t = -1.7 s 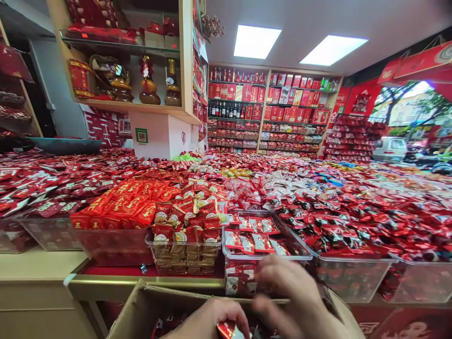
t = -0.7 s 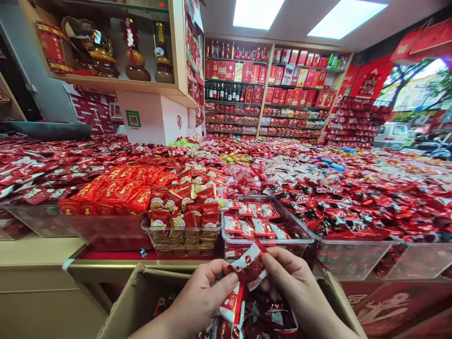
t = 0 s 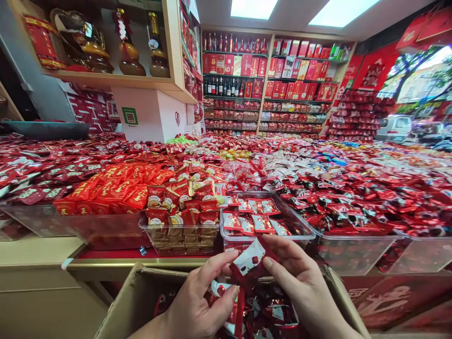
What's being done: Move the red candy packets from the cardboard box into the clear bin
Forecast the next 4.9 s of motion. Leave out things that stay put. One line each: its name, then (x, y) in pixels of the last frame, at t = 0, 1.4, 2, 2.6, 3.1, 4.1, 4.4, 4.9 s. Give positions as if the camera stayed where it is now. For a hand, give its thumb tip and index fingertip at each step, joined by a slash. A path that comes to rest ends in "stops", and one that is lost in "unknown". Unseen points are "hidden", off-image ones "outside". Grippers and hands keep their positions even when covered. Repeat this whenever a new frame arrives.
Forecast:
red and white candy packet: (249, 259) (264, 188) hidden hidden hidden hidden hidden hidden
red and white candy packet: hidden hidden hidden hidden (225, 299) (251, 271) (253, 274) (246, 274)
red and white candy packet: (230, 307) hidden (242, 335) hidden hidden outside (226, 334) (231, 338)
right hand: (265, 259)/(261, 242) (271, 190)/(268, 193) (269, 205)/(264, 205) (267, 195)/(260, 192) outside/(223, 273) (256, 274)/(255, 269) (259, 280)/(255, 264) (252, 282)/(250, 250)

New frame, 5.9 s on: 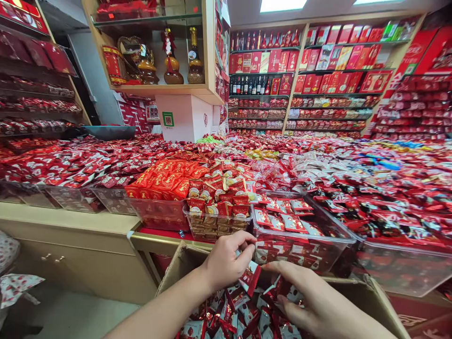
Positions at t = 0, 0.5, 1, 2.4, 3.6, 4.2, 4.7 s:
red and white candy packet: (279, 274) (275, 284) (271, 294) (281, 261) (282, 274) (289, 220) (277, 216)
red and white candy packet: (250, 278) (246, 278) (246, 273) (261, 306) (259, 306) (259, 304) (254, 291)
left hand: (254, 248)/(259, 246) (253, 250)/(257, 248) (249, 244)/(243, 215) (282, 282)/(273, 297) (277, 271)/(268, 294) (276, 269)/(270, 289) (267, 259)/(266, 268)
right hand: (286, 300)/(261, 272) (284, 300)/(261, 279) (284, 301)/(263, 282) (283, 268)/(279, 271) (296, 276)/(284, 258) (280, 206)/(277, 207) (278, 224)/(283, 226)

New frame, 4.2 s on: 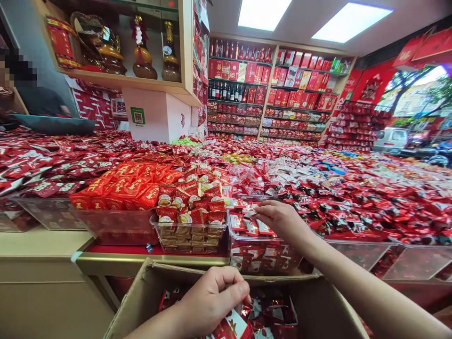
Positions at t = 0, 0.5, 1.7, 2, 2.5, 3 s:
red and white candy packet: (263, 226) (252, 222) (258, 224) stops
red and white candy packet: (233, 326) (228, 310) (244, 267) (245, 261) (245, 265) (242, 256)
left hand: (251, 282)/(245, 304) (242, 271)/(241, 281) (237, 250)/(235, 242) (241, 257)/(234, 258) (234, 281)/(251, 276) (242, 263)/(233, 257)
right hand: (255, 213)/(253, 214) (254, 230)/(258, 232) (253, 267)/(251, 254) (258, 259)/(260, 262) (265, 256)/(260, 261) (253, 282)/(256, 257)

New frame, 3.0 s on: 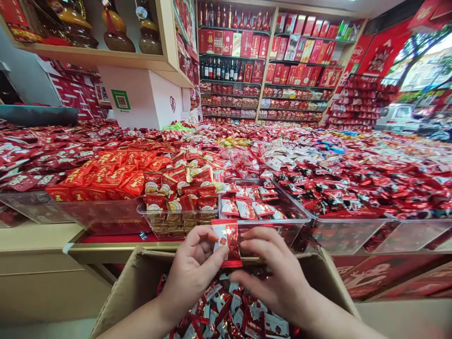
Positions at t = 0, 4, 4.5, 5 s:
red and white candy packet: (227, 243) (250, 281) (245, 288) (243, 273)
left hand: (228, 250)/(218, 244) (247, 311)/(247, 277) (247, 327)/(240, 292) (239, 295)/(247, 265)

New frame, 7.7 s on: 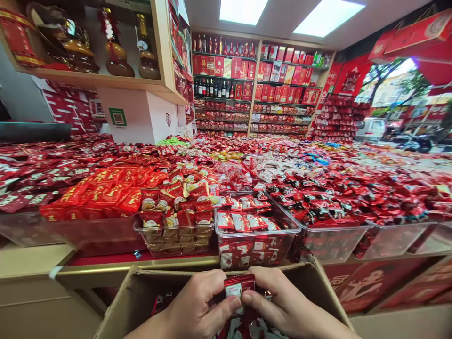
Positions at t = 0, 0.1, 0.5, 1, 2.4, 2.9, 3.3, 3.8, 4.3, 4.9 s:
red and white candy packet: (239, 288) (239, 291) (239, 295) (236, 284) (243, 195) hidden hidden hidden hidden hidden
red and white candy packet: hidden hidden hidden hidden hidden hidden hidden hidden (237, 307) (239, 297)
left hand: (239, 300)/(240, 307) (238, 302)/(237, 310) (237, 300)/(236, 313) (241, 302)/(248, 312) outside unknown
right hand: (242, 298)/(245, 305) (241, 300)/(245, 308) (242, 297)/(242, 299) (245, 294)/(241, 274) (243, 194)/(240, 193) outside unknown

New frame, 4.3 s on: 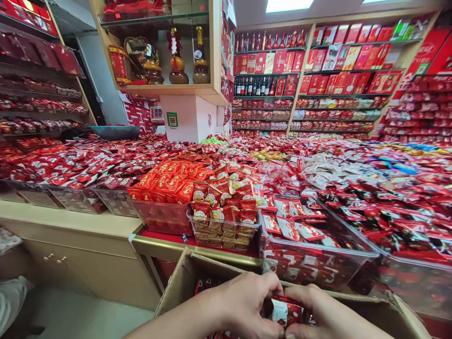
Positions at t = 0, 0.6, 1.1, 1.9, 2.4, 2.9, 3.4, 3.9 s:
red and white candy packet: (285, 312) (291, 303) (292, 207) (278, 202) (280, 201) hidden hidden hidden
red and white candy packet: hidden hidden (284, 299) (286, 309) (285, 283) (281, 264) (311, 214) (272, 218)
left hand: outside/(281, 307) (282, 326)/(284, 298) (280, 318)/(284, 301) (283, 330)/(290, 304) (291, 306)/(283, 273) (289, 277)/(281, 263) (291, 304)/(292, 290) (292, 336)/(303, 334)
right hand: outside/(285, 329) (296, 324)/(287, 313) (294, 210)/(285, 204) (286, 207)/(278, 199) (287, 200)/(278, 189) (286, 263)/(281, 241) (317, 216)/(323, 212) (275, 217)/(275, 212)

